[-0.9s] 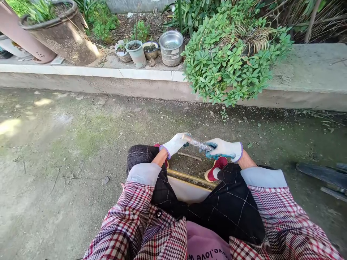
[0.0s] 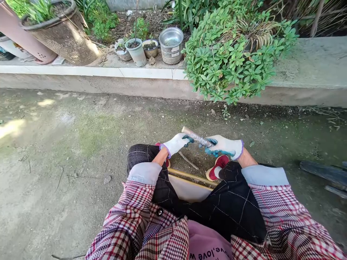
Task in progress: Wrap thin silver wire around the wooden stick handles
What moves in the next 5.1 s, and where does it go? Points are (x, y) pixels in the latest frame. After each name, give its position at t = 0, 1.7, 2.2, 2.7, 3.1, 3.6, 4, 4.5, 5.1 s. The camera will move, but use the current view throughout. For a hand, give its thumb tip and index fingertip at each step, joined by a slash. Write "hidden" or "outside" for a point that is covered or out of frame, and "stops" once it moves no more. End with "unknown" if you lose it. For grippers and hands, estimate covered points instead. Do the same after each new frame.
wire-wrapped wooden stick: (198, 138) (199, 144) (201, 145) (204, 124) (200, 142) (202, 137) (222, 95) (220, 102) (209, 111)
thin bare wooden stick: hidden hidden (190, 163) (180, 164) (187, 162) (190, 154) (192, 147) (190, 136) (191, 133)
right hand: (202, 147)/(202, 144) (205, 153)/(205, 150) (213, 152)/(211, 149) (204, 137)/(205, 136) (211, 149)/(210, 147) (208, 148)/(205, 145) (222, 100)/(219, 108) (218, 107)/(218, 108) (215, 118)/(211, 113)

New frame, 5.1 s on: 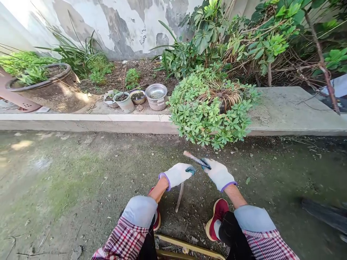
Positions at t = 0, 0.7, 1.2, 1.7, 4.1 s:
thin bare wooden stick: (180, 196) (183, 200) (179, 196) (169, 192) (173, 188)

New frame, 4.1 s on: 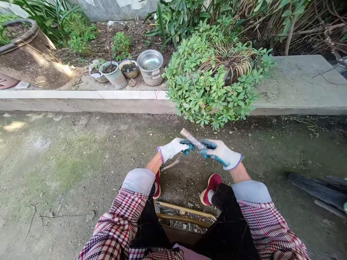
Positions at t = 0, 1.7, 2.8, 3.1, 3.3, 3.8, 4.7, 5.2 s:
wire-wrapped wooden stick: (196, 143) (197, 142) (201, 135) (197, 145) (194, 157) (200, 135) (194, 143) (195, 155)
left hand: (190, 149)/(192, 151) (189, 149)/(189, 151) (189, 152)/(191, 154) (188, 152)/(188, 154) (183, 149)/(184, 151) (192, 154)/(192, 156) (187, 152)/(188, 153) (184, 154)/(184, 155)
right hand: (201, 152)/(197, 143) (200, 152)/(196, 142) (201, 144)/(201, 136) (203, 152)/(198, 145) (204, 162)/(199, 160) (201, 144)/(201, 136) (199, 152)/(194, 143) (199, 156)/(200, 153)

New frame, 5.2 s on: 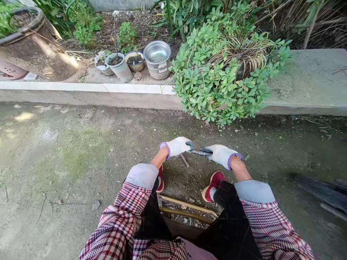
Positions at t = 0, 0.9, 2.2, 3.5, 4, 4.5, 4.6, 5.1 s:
wire-wrapped wooden stick: (200, 152) (209, 130) (203, 153) hidden hidden (220, 134) (209, 146) (212, 149)
left hand: (189, 150)/(189, 151) (199, 149)/(202, 150) (187, 144)/(189, 145) (188, 154)/(192, 155) (179, 138)/(181, 139) (196, 159)/(198, 160) (197, 157)/(200, 158) (194, 148)/(195, 149)
right hand: (204, 153)/(205, 150) (209, 139)/(208, 130) (213, 160)/(206, 157) unknown

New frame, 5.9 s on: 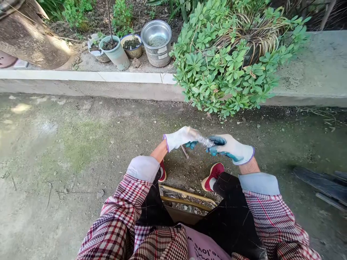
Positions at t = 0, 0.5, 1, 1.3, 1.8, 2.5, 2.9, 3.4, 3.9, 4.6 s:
wire-wrapped wooden stick: (203, 140) (212, 129) (218, 127) (218, 127) (218, 127) (219, 126) (217, 128) (218, 127) (244, 118) (267, 117)
small coil of silver wire: hidden hidden (196, 119) (196, 122) (194, 121) (194, 124) (195, 123) (194, 123) (189, 123) hidden
left hand: (197, 141)/(197, 142) (198, 136)/(202, 131) (180, 114)/(187, 117) (190, 116)/(198, 122) (195, 122)/(195, 120) (191, 117)/(194, 122) (192, 119)/(192, 121) (192, 125)/(195, 123) (189, 117)/(186, 122) unknown
right hand: (209, 150)/(204, 143) (211, 137)/(209, 123) (216, 136)/(213, 124) (216, 136)/(213, 125) (216, 135)/(214, 126) (218, 136)/(218, 130) (216, 137)/(215, 130) (217, 135)/(216, 128) (239, 122)/(242, 118) (259, 119)/(264, 119)

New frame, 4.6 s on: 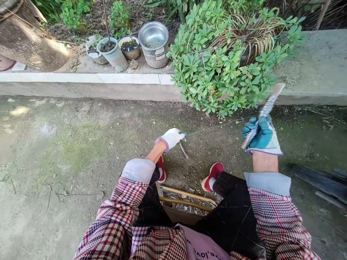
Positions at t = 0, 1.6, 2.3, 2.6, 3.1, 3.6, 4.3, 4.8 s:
wire-wrapped wooden stick: (263, 116) (198, 157) (195, 155) (203, 130) (194, 155) (207, 127) (215, 125) (202, 134)
right hand: (255, 118)/(260, 118) (207, 158)/(200, 152) (206, 159)/(203, 157) (207, 141)/(205, 137) (207, 160)/(202, 157) (207, 137)/(208, 132) (211, 134)/(214, 130) (201, 144)/(200, 138)

